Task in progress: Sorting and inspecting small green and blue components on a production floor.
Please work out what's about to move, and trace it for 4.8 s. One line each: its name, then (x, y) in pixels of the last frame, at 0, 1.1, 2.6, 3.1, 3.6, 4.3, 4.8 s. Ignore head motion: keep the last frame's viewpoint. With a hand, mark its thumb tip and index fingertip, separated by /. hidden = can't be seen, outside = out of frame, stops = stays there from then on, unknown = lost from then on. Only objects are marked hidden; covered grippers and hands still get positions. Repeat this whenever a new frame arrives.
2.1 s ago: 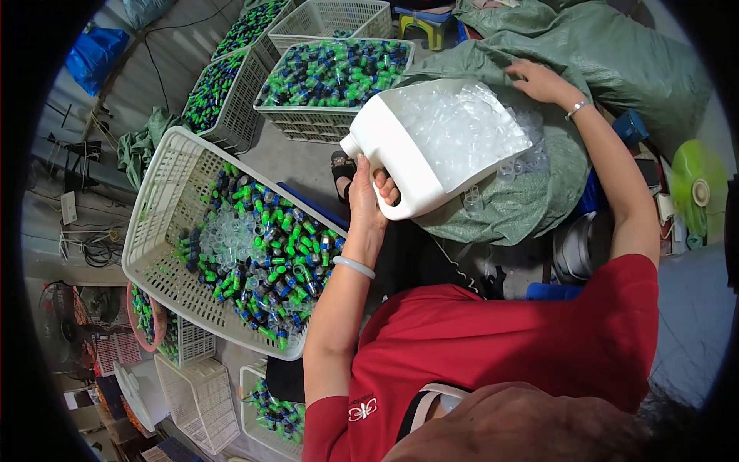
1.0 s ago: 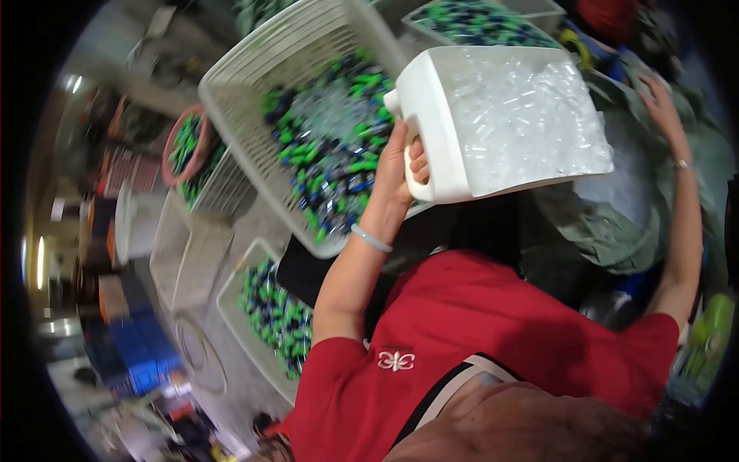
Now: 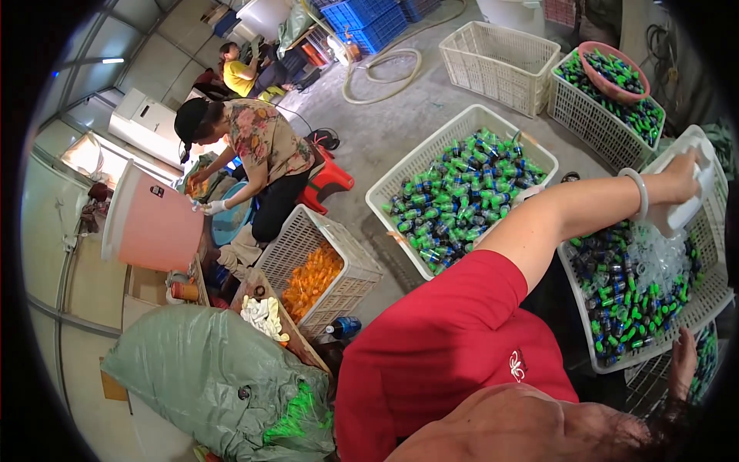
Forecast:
white cut-open jug scoop: (688, 182) outside (632, 441) stops
clear plastic cap: hidden hidden (620, 253) (615, 291) (628, 278) (627, 291) (627, 296)
left hand: (694, 180)/(692, 157) (622, 340)/(630, 339) (557, 265)/(561, 262) (616, 230)/(621, 220) (617, 227)/(618, 216) (618, 294)/(618, 278) (621, 296)/(621, 287)
right hand: (679, 343)/(684, 329) outside (617, 255)/(629, 248) (615, 294)/(618, 281) (627, 286)/(629, 277) (635, 295)/(631, 288) (627, 297)/(629, 288)

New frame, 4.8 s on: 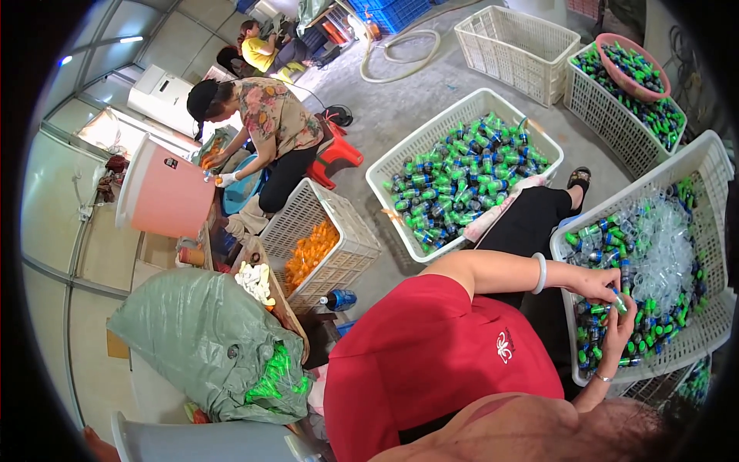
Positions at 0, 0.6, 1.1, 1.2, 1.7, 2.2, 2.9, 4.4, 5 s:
small green and blue bottle: (615, 298) (610, 302) (596, 293) (579, 238) (440, 192) hidden hidden hidden hidden
clear plastic cap: (620, 305) (614, 310) (601, 298) (588, 241) hidden hidden hidden hidden hidden
left hand: (612, 304)/(614, 294) (603, 309)/(613, 292) (587, 297)/(596, 281) (572, 249)/(574, 230) (447, 196)/(438, 185) (496, 181)/(492, 160) (485, 156)/(488, 140) (438, 230)/(440, 215) (495, 212)/(501, 199)
right hand: (620, 306)/(624, 296) (611, 307)/(618, 301) (600, 306)/(598, 299) (601, 305)/(602, 293) (496, 328)/(488, 324) (567, 305)/(569, 293) (552, 350)/(552, 345) (546, 333)/(547, 328) (561, 332)/(564, 325)

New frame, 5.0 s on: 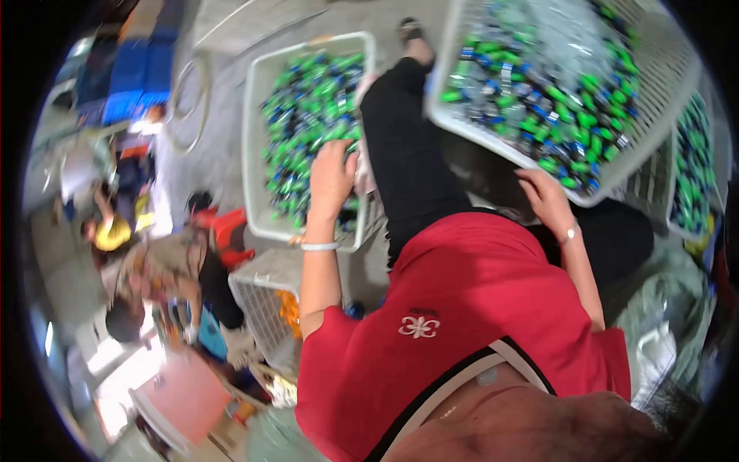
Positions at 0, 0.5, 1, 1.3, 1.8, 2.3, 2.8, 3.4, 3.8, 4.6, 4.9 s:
small green and blue bottle: hidden hidden (512, 73) (537, 103) (544, 146) (526, 160) (377, 105) hidden hidden hidden hidden
clear plastic cap: hidden hidden (581, 85) (576, 98) (557, 149) (536, 164) (385, 99) hidden hidden hidden hidden
small green and blue bottle: hidden hidden hidden hidden hidden hidden hidden hidden (502, 68) (538, 107) (543, 127)
clear plastic cap: hidden hidden hidden hidden hidden hidden hidden hidden (542, 93) (556, 113) (556, 131)
left hand: (358, 155)/(350, 139) (522, 103)/(523, 83) (522, 78)/(512, 56) (536, 113)/(533, 96) (532, 147)/(533, 137) (518, 160)/(521, 148) (378, 116)/(366, 103) (490, 78)/(507, 65) (503, 70)/(502, 51) (523, 94)/(528, 96) (542, 137)/(544, 115)
right hand: (526, 184)/(524, 175) (564, 91)/(573, 80) (575, 88)/(588, 82) (584, 104)/(584, 82) (555, 161)/(555, 136) (534, 174)/(542, 150) (516, 130)/(521, 113) (509, 113)/(508, 105) (549, 96)/(552, 86) (558, 120)/(561, 108) (554, 140)/(559, 116)

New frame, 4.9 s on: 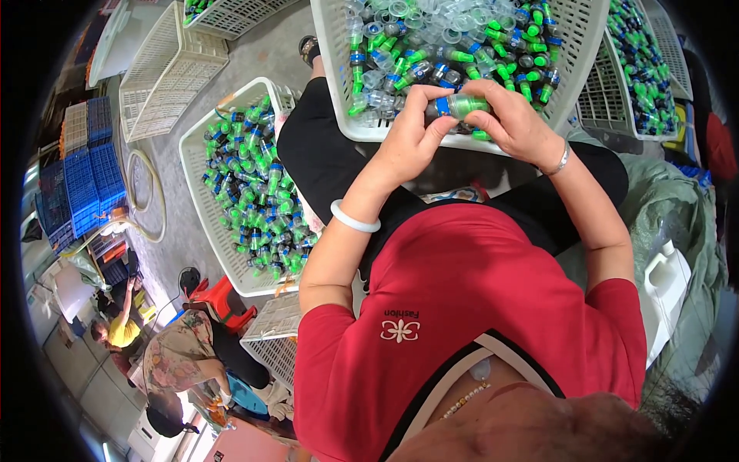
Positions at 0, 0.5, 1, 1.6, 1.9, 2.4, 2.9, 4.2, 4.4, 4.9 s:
small green and blue bottle: (451, 106) (427, 118) (425, 127) hidden hidden hidden hidden hidden hidden hidden
clear plastic cap: (468, 105) (442, 114) (442, 123) hidden hidden hidden hidden hidden hidden hidden
small green and blue bottle: hidden hidden hidden hidden hidden (447, 106) (455, 147) hidden hidden hidden
clear plastic cap: hidden hidden hidden (469, 23) (507, 48) (461, 106) (469, 148) hidden hidden hidden
left hand: (453, 118)/(448, 94) (437, 137)/(422, 109) (426, 142)/(416, 118) (342, 132)/(329, 116) (421, 79)/(419, 53) (438, 107)/(436, 95) (453, 159)/(449, 138) (332, 144)/(316, 132) (437, 98)/(430, 73) (442, 103)/(435, 78)
right hand: (469, 115)/(465, 88) (443, 132)/(441, 105) (429, 141)/(428, 107) (466, 33)/(467, 13) (499, 52)/(513, 41) (460, 118)/(465, 95) (460, 164)/(467, 140) (485, 96)/(491, 81) (484, 93)/(489, 80) (499, 84)/(495, 74)

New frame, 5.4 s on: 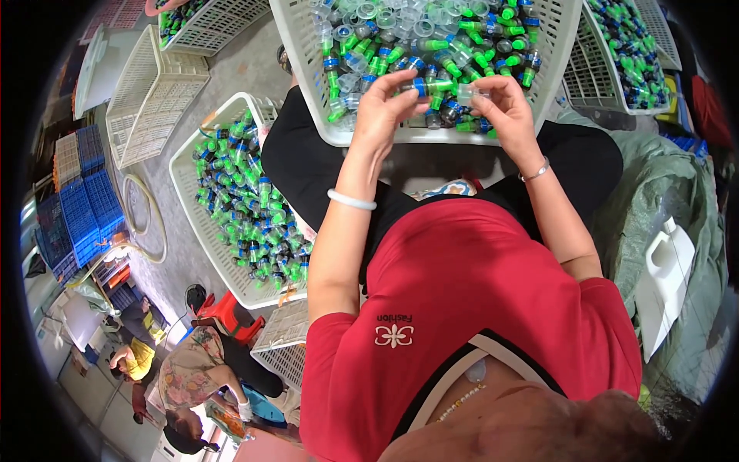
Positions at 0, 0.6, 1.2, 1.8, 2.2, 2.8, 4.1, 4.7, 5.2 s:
small green and blue bottle: (428, 87) (448, 117) (446, 139) (386, 111) hidden hidden hidden hidden hidden
clear plastic cap: (468, 94) (460, 112) (458, 135) hidden hidden hidden hidden hidden hidden
small green and blue bottle: hidden hidden hidden hidden (429, 75) (442, 113) (287, 159) hidden hidden
clear plastic cap: hidden hidden hidden hidden (492, 82) (455, 112) (292, 149) hidden hidden
clear plastic cap: hidden hidden hidden hidden hidden hidden hidden (435, 84) (436, 104)
left hand: (416, 88)/(408, 72) (452, 135)/(436, 110) (440, 154)/(436, 126) (396, 117)/(387, 106) (437, 82)/(423, 74) (436, 119)/(434, 104) (299, 166)/(280, 161) (386, 89)/(378, 78) (412, 127)/(408, 109)
right hand: (478, 97)/(479, 83) (464, 105)/(458, 96) (451, 146)/(450, 135) (460, 54)/(466, 36) (499, 77)/(497, 61) (459, 117)/(450, 93) (403, 116)/(416, 98) (430, 96)/(436, 72) (438, 118)/(431, 90)

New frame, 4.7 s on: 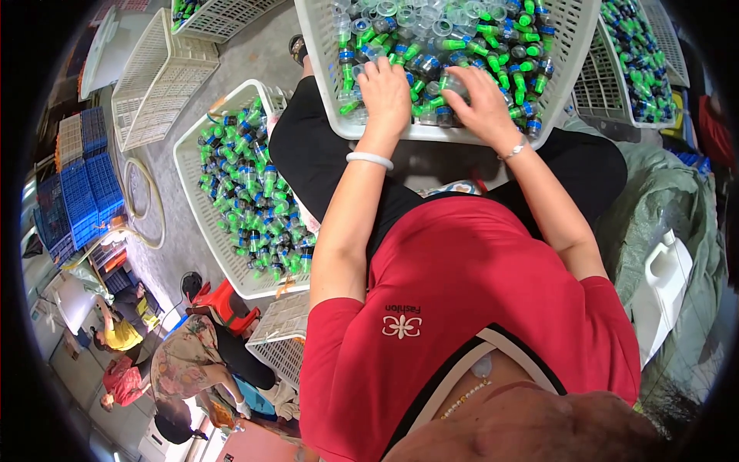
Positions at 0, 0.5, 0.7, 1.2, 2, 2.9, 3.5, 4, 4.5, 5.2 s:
small green and blue bottle: hidden (437, 108) (446, 113) (442, 123) hidden hidden hidden hidden hidden hidden
clear plastic cap: (451, 83) (454, 102) (460, 111) (455, 119) hidden hidden hidden hidden hidden hidden
small green and blue bottle: hidden hidden hidden hidden hidden (439, 115) (444, 129) (417, 130) (325, 129) hidden
clear plastic cap: hidden hidden hidden hidden hidden (454, 110) (459, 126) (429, 126) (332, 119) hidden
left hand: (402, 84)/(394, 73) (428, 123)/(425, 105) (443, 127)/(436, 104) (434, 139)/(435, 110) (398, 102)/(401, 90) (445, 127)/(435, 103) (443, 144)/(440, 119) (410, 141)/(407, 126) (330, 143)/(314, 129) (386, 79)/(380, 63)
right hand: (445, 95)/(454, 72) (455, 116)/(449, 88) (456, 126)/(450, 99) (444, 124)/(437, 111) (445, 30)/(447, 13) (442, 97)/(445, 96) (451, 137)/(449, 124) (423, 135)/(421, 114) (421, 88)/(420, 62) (468, 41)/(471, 23)

